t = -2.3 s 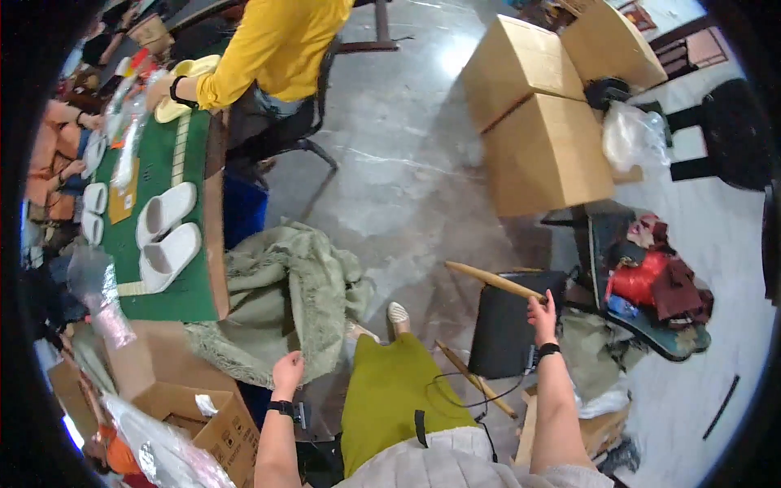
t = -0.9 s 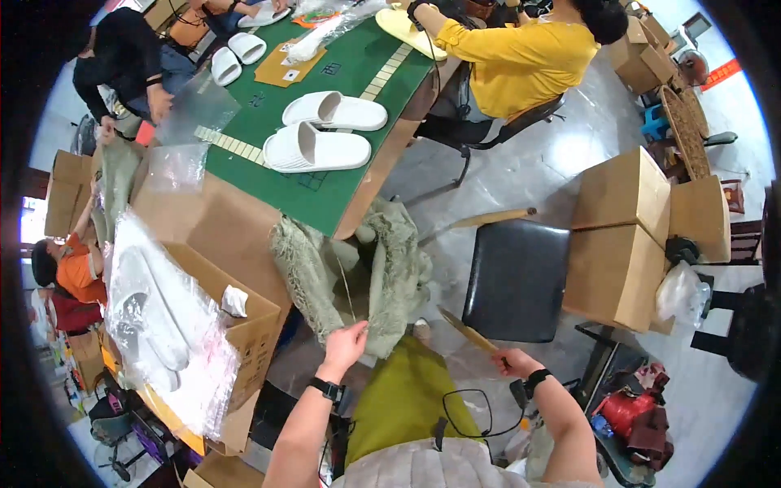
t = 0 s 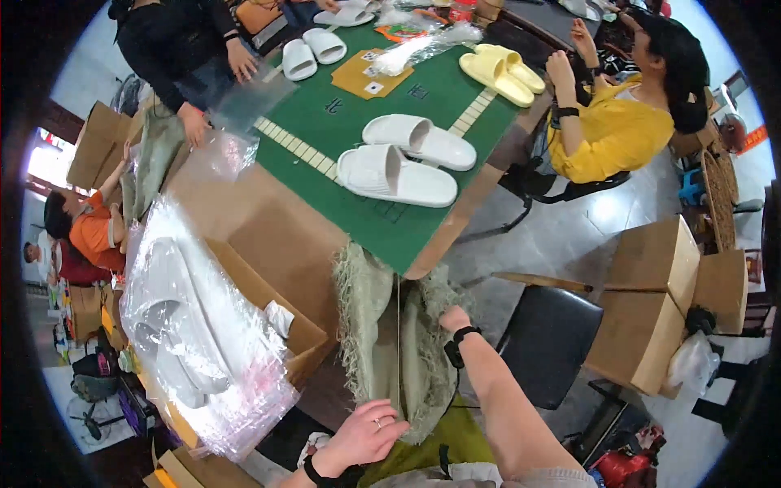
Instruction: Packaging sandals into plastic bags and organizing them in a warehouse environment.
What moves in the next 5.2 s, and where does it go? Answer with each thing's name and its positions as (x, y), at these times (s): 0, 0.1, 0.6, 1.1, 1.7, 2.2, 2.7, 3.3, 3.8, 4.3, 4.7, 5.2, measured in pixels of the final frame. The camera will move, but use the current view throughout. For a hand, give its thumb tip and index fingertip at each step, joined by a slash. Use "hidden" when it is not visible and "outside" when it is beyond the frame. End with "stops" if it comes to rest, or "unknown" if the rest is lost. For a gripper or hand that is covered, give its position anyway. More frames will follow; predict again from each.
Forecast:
green woven sack: (397, 335) (390, 344) (446, 349) (467, 361) (496, 343) (491, 327) (484, 331) (484, 337) (473, 336) (479, 332) (482, 323) (482, 323)
left hand: (393, 433)/(408, 424) (393, 435)/(402, 426) (416, 430)/(423, 423) (450, 439)/(449, 426) (493, 445)/(493, 438) (504, 441)/(508, 427) (498, 448)/(502, 434) (482, 423)/(485, 411) (460, 429)/(470, 415) (484, 427)/(493, 415) (457, 429)/(460, 419) (234, 470)/(198, 462)
right hand: (435, 317)/(445, 313) (450, 319)/(453, 316) (546, 351)/(546, 347) (546, 359)/(543, 348) (574, 281)/(572, 273) (565, 274)/(565, 275) (550, 295)/(544, 286) (513, 412)/(510, 408) (509, 409)/(510, 401) (517, 411)/(521, 403) (552, 383)/(558, 373) (322, 453)/(307, 444)

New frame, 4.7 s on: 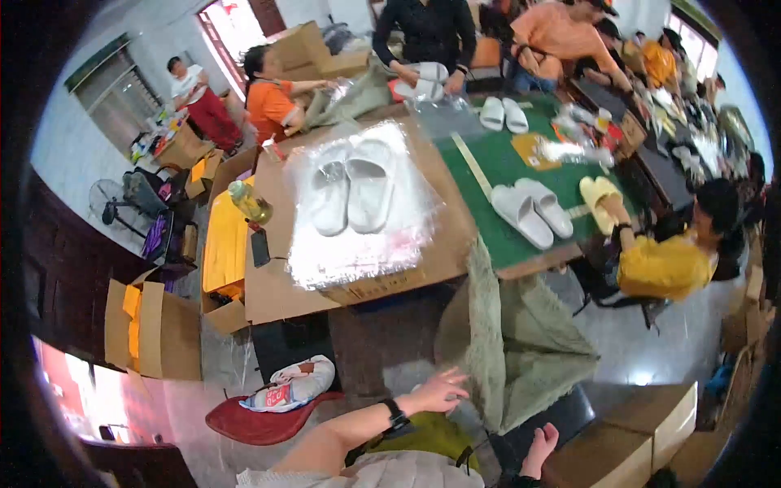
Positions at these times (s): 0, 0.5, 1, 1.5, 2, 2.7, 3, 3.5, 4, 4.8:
bagged pair of white sandals: (351, 187) (351, 187) (351, 187) (346, 186) (393, 187) (512, 358) hidden hidden hidden hidden
pair of white slide sandals: (531, 212) (531, 212) (531, 212) (531, 212) (531, 212) (531, 212) (531, 212) (497, 218) (487, 192) (465, 235)
left hand: (452, 403)/(459, 397) (317, 276)/(301, 249) (298, 272)/(299, 255) (325, 238)/(317, 211) (334, 224)/(323, 201) (326, 226)/(317, 203) (323, 227)/(314, 204) (341, 225)/(329, 205) (342, 247)/(340, 221) (359, 234)/(361, 225)
right hand: (534, 427)/(542, 423) (421, 286)/(426, 267) (347, 186)/(362, 188) (344, 188)/(354, 189) (397, 192)/(405, 200) (538, 344)/(544, 358) (534, 271)/(540, 272) (506, 220)/(507, 216) (496, 185)/(498, 174) (474, 241)/(476, 227)

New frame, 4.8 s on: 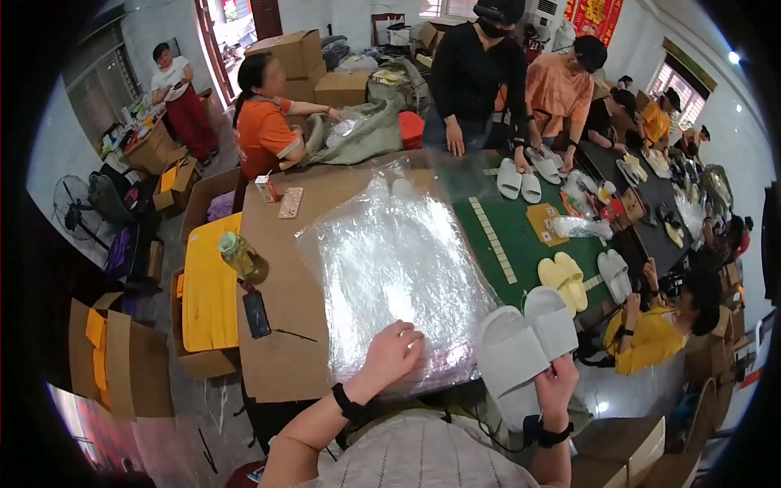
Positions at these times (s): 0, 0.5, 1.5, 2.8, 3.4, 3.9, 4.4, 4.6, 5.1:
pair of white slide sandals: (528, 354) (473, 361) (408, 267) (405, 278) (408, 279) (406, 279) (406, 279) (404, 278) (405, 271)
left hand: (422, 346)/(421, 334) (407, 322)/(413, 317) (417, 374)/(432, 364) (351, 354)/(357, 353) (346, 349)/(336, 331) (401, 349)/(389, 313) stops
right hand: (540, 363)/(544, 353) (487, 374)/(488, 362) (406, 271)/(416, 265) (490, 317)/(486, 317) (486, 326)/(483, 320) (429, 336)/(432, 301) (444, 326)/(444, 303) (413, 288)/(424, 283) (397, 276)/(412, 277)

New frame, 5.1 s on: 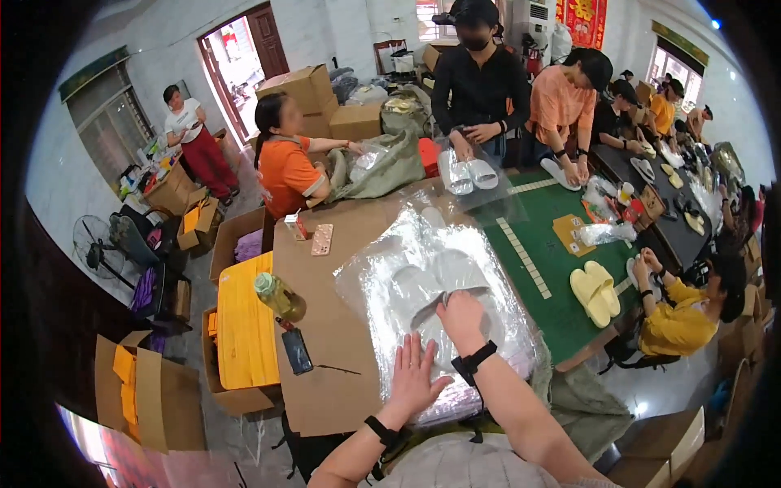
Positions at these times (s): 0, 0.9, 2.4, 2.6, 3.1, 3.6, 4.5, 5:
pair of white slide sandals: (445, 299) (585, 408) hidden hidden hidden hidden hidden hidden
clear plastic bag: (437, 303) (584, 418) hidden hidden hidden hidden hidden hidden
pair of yellow slide sandals: (596, 293) (596, 293) (577, 311) (577, 313) (555, 328) (573, 365) (508, 386) (528, 373)
left hand: (451, 377)/(431, 341) (436, 380)/(412, 341) unknown
right hand: (439, 305)/(453, 304) (590, 408)/(594, 414) (576, 310)/(579, 312) (582, 316)/(582, 315) (564, 335)/(570, 325) (585, 368)/(591, 358) (516, 398)/(519, 383) (528, 377)/(535, 374)

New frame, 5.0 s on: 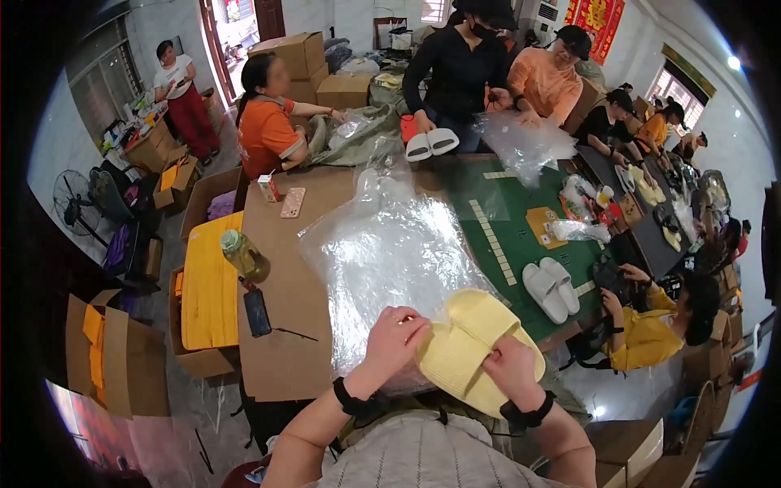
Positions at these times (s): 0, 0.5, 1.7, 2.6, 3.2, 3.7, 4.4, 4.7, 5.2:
pair of yellow slide sandals: (480, 351) (419, 315) (380, 283) (399, 297) (410, 284) stops
clear plastic bag: (393, 281) (401, 289) (382, 287) (402, 300) (399, 305) (406, 296) stops
left hand: (424, 329)/(425, 324) (448, 348)/(452, 338) (324, 298)/(322, 293) (345, 305)/(344, 291) (345, 357)/(337, 335) (339, 366)/(350, 346) (354, 370)/(356, 364) (345, 359)/(346, 358) (380, 370)/(384, 351)
right hand: (483, 359)/(490, 356) (431, 320)/(438, 319) (439, 255)/(443, 249) (408, 312)/(422, 306) (456, 355)/(463, 354) (494, 354)/(480, 338) (491, 339)/(485, 333) (487, 340)/(481, 336) (478, 333)/(483, 319)

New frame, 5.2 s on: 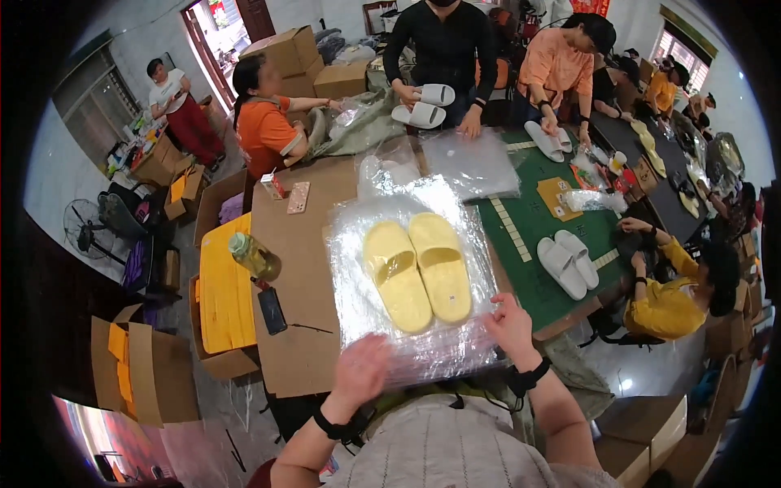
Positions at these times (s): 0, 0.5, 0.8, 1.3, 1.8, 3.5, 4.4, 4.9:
pair of yellow slide sandals: (417, 271) (417, 271) (417, 271) (417, 271) (411, 268) (559, 342) hidden hidden
clear plastic bag: (415, 278) (417, 279) (415, 280) (417, 278) (408, 279) (547, 352) hidden hidden
pair of white slide sandals: (567, 264) (567, 264) (567, 264) (567, 264) (567, 264) (567, 264) (565, 262) (541, 292)
left hand: (389, 360)/(391, 341) (407, 371)/(411, 338) unknown
right hand: (491, 316)/(496, 301) (433, 372)/(428, 338) (482, 345)/(493, 313) (453, 363)/(446, 337) (437, 282)/(444, 273) (560, 344)/(563, 351) (563, 283)/(573, 272) (541, 293)/(550, 296)

